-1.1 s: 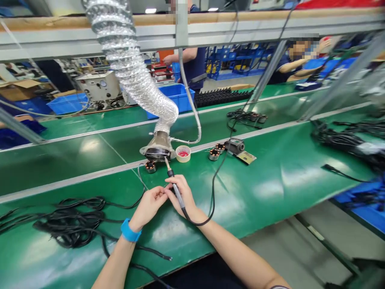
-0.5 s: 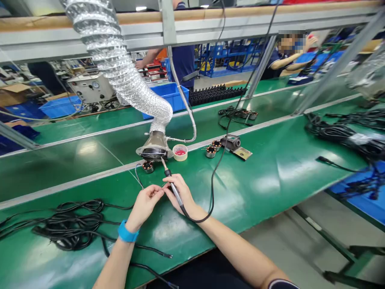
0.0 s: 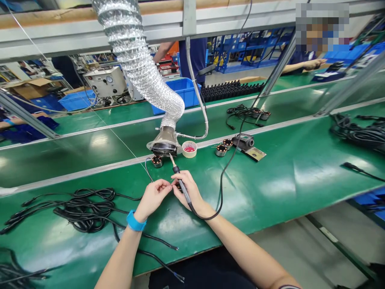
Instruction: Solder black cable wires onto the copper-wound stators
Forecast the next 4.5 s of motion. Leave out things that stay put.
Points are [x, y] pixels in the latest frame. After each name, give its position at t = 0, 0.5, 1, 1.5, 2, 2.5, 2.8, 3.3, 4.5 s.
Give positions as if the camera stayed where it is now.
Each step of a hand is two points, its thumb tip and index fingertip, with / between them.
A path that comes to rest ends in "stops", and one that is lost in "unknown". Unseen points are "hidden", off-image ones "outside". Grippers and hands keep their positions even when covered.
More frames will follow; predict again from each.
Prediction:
gray soldering iron: [182, 186] [182, 185] [202, 186] [200, 185] [203, 185] [203, 185] [187, 185] [179, 186] [201, 185]
right hand: [176, 186]/[172, 178] [177, 185]/[172, 176] [190, 179]/[184, 185] [186, 180]/[181, 185] [191, 178]/[185, 183] [190, 178]/[184, 183] [179, 180]/[174, 177] [175, 183]/[167, 177] [188, 179]/[182, 185]

